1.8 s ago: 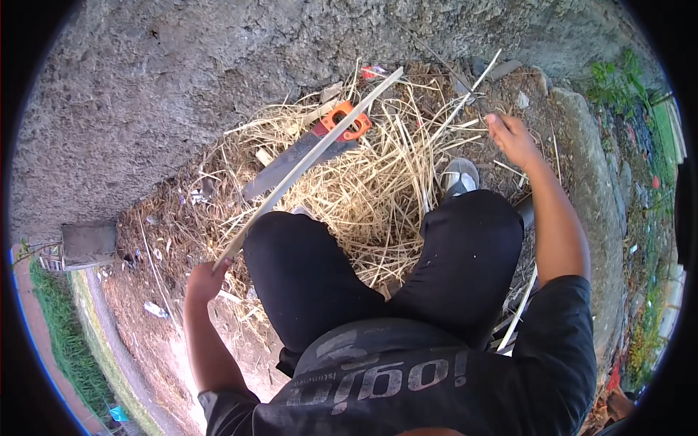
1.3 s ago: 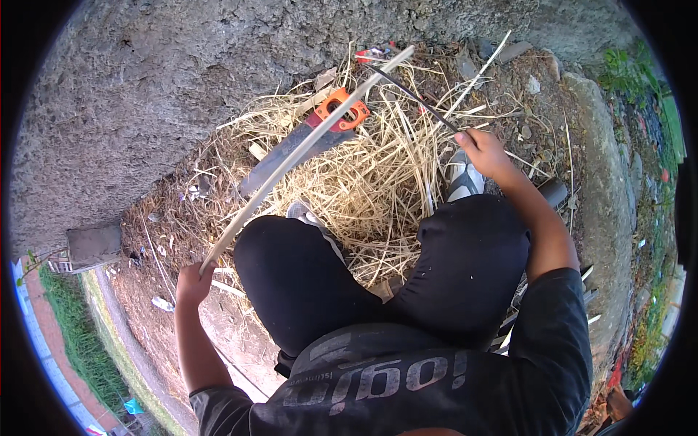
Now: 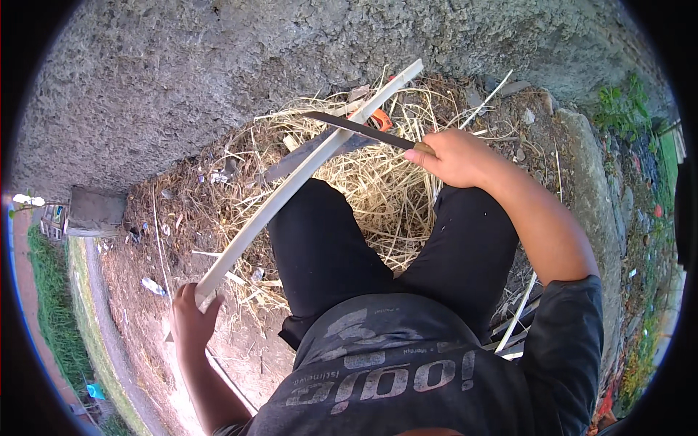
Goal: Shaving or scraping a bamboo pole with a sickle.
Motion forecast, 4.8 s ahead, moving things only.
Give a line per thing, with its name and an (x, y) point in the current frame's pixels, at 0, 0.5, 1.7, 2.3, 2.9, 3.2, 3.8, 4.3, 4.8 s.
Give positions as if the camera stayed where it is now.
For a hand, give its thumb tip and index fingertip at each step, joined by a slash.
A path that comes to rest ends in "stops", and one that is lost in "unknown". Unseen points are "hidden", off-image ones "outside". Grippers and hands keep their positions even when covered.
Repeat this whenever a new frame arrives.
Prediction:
long split bamboo strip: (292, 185) (311, 156) (324, 145) (321, 144) (319, 144) (318, 143) (324, 141) (337, 134) (338, 144)
long blade with wooden handle: (373, 133) (404, 82) (416, 58) (415, 60) (439, 50) (442, 45) (462, 8) (439, 2) (509, 15)
left hand: (217, 289)/(200, 289) (242, 287)/(230, 295) (260, 296)/(251, 299) (264, 295)/(257, 302) (266, 294)/(257, 301) (266, 294)/(258, 302) (264, 292)/(254, 299) (259, 289)/(248, 295) (252, 289)/(241, 294)
right hand: (411, 152)/(436, 158) (440, 109)/(461, 117) (461, 92)/(476, 100) (452, 94)/(467, 100) (476, 75)/(474, 105) (479, 71)/(480, 107) (435, 27)/(451, 42) (409, 25)/(425, 32) (475, 20)/(486, 32)

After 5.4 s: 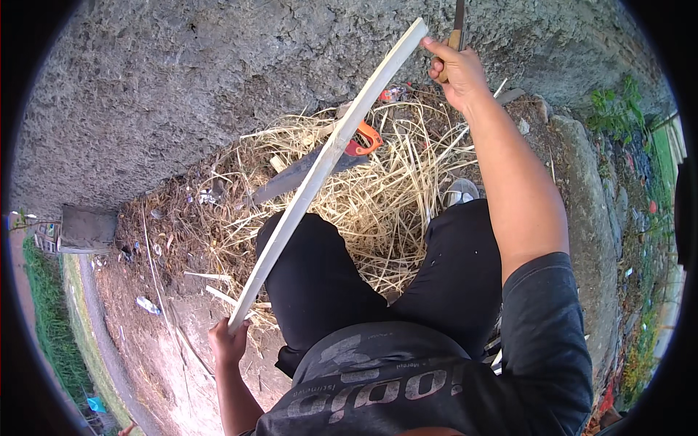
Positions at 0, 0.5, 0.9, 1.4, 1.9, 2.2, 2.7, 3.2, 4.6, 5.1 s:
long split bamboo strip: (323, 167) (328, 177) (310, 181) (306, 197) (311, 194) (313, 194) (312, 197) (316, 186) (261, 210) (253, 176)
long blade with wooden handle: (458, 26) (503, 31) (505, 37) (413, 47) (433, 44) (436, 44) (427, 47) (491, 39) (447, 35) (356, 64)
left hand: (244, 319)/(234, 324) (240, 320)/(229, 323) (228, 319)/(219, 324) (217, 313)/(207, 320) (217, 311)/(209, 319) (217, 312)/(208, 319) (218, 311)/(209, 319) (218, 318)/(209, 326) (189, 273)/(179, 278) (222, 183)/(220, 174)
right hand: (424, 40)/(439, 46) (459, 39)/(477, 46) (472, 53)/(481, 54) (408, 78)/(418, 75) (416, 76)/(431, 72) (420, 72)/(428, 71) (413, 81)/(424, 76) (454, 54)/(470, 57) (427, 57)/(429, 57) (362, 123)/(375, 120)

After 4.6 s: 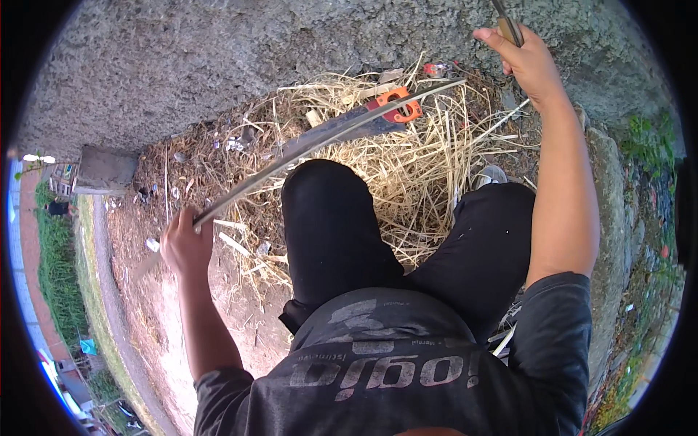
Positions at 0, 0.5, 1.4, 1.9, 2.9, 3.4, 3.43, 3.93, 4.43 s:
long split bamboo strip: (292, 156) (294, 115) (299, 9) (467, 5) (388, 89) (315, 131) (313, 130) (307, 131) (294, 152)
long blade with wooden handle: (505, 17) (416, 24) outside hidden (587, 84) (524, 118) (514, 116) (374, 89) (354, 121)
left hand: (207, 210)/(196, 215) (260, 118)/(260, 109) (344, 23)/(341, 18) (405, 145)/(367, 79) (289, 179)/(269, 180) (284, 153)/(259, 169) (287, 149)/(260, 165) (272, 154)/(253, 177) (279, 160)/(263, 180)
right hand: (484, 33)/(484, 35) (415, 79)/(427, 80) (410, 74)/(424, 55) outside (574, 118)/(570, 139) (536, 133)/(541, 151) (528, 131)/(534, 148) (390, 96)/(403, 109) (389, 144)/(405, 145)

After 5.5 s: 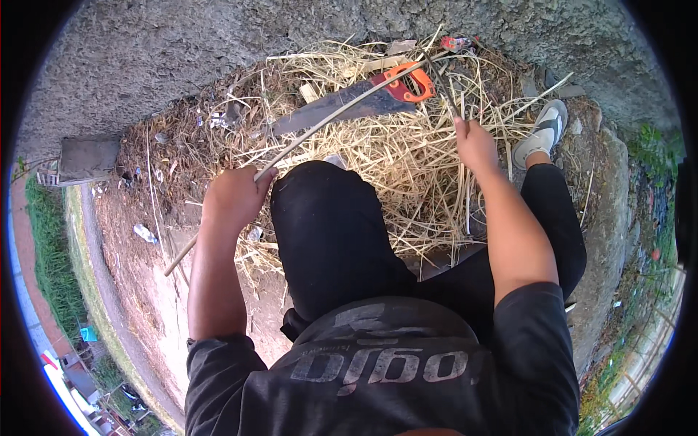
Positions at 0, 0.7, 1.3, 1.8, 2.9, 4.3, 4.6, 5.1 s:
long split bamboo strip: (300, 140) (286, 131) (299, 133) (296, 149) (294, 145) (299, 155) (303, 158) (305, 151)
long blade with wooden handle: (442, 87) (335, 129) (385, 102) (405, 100) (422, 90) (378, 98) (405, 110) (406, 105)
left hand: (269, 166)/(248, 183) (257, 162)/(234, 173) (251, 178)/(228, 194) (238, 198)/(223, 221) (245, 197)/(220, 201) (248, 211)/(224, 215) (245, 209)/(224, 209) (256, 197)/(240, 209)
right hand: (441, 116)/(450, 131) (393, 144)/(409, 150) (403, 137)/(415, 144) (420, 128)/(429, 142) (429, 129)/(439, 138) (401, 132)/(412, 142) (418, 135)/(429, 146) (420, 131)/(429, 143)

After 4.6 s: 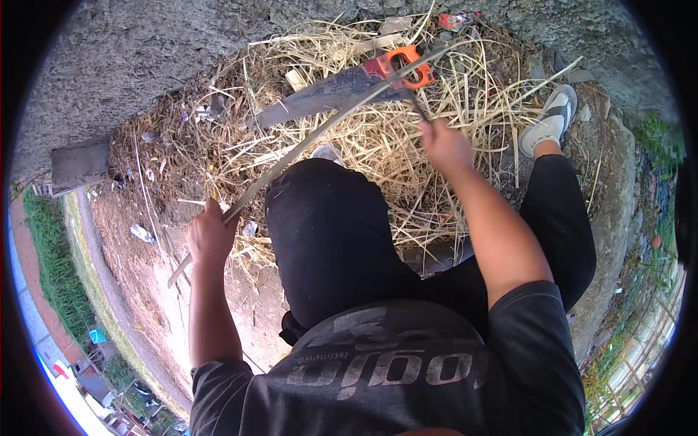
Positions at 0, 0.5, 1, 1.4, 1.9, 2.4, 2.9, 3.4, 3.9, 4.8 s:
long split bamboo strip: (297, 149) (297, 143) (294, 143) (292, 134) (290, 139) (293, 138) (288, 147) (296, 145) (309, 142) (301, 154)
long blade with wooden handle: (408, 94) (409, 89) (377, 107) (338, 119) (316, 139) (334, 124) (348, 118) (376, 104) (391, 84) (418, 90)
left hand: (236, 208)/(215, 210) (247, 197)/(230, 209) (243, 195)/(228, 202) (234, 191)/(220, 190) (238, 193)/(225, 183) (235, 196)/(222, 188) (225, 217)/(212, 224) (238, 213)/(227, 224) (239, 206)/(240, 232) (218, 230)/(221, 257)
right hand: (422, 122)/(434, 134) (424, 118)/(434, 130) (399, 137)/(415, 140) (397, 136)/(407, 139) (374, 154)/(388, 151) (390, 136)/(407, 138) (395, 139)/(408, 141) (404, 125)/(417, 136) (410, 120)/(422, 129) (427, 123)/(441, 134)

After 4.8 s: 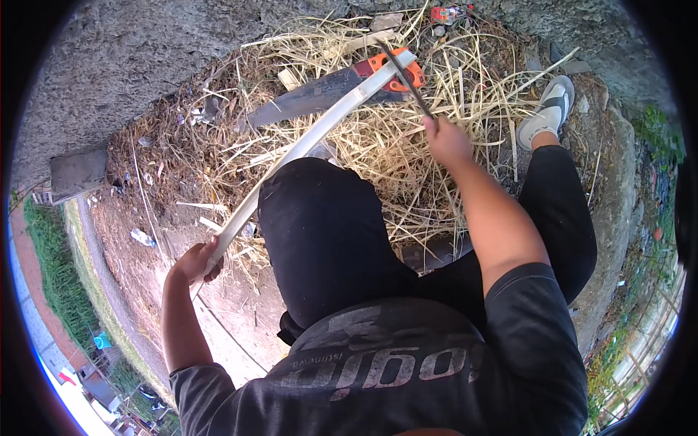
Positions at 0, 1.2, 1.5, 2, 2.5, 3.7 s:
long split bamboo strip: (294, 155) (296, 154) (298, 156) (256, 147) (207, 134) outside
long blade with wooden handle: (410, 85) (378, 99) (438, 83) (446, 91) outside hidden
left hand: (214, 233)/(219, 260) (219, 233)/(222, 257) (221, 232)/(224, 255) (249, 178)/(230, 172) (235, 152)/(214, 137) unknown
right hand: (420, 118)/(435, 129) (409, 131)/(423, 138) (448, 111)/(456, 126) (429, 87)/(433, 92) (399, 44)/(406, 52) outside

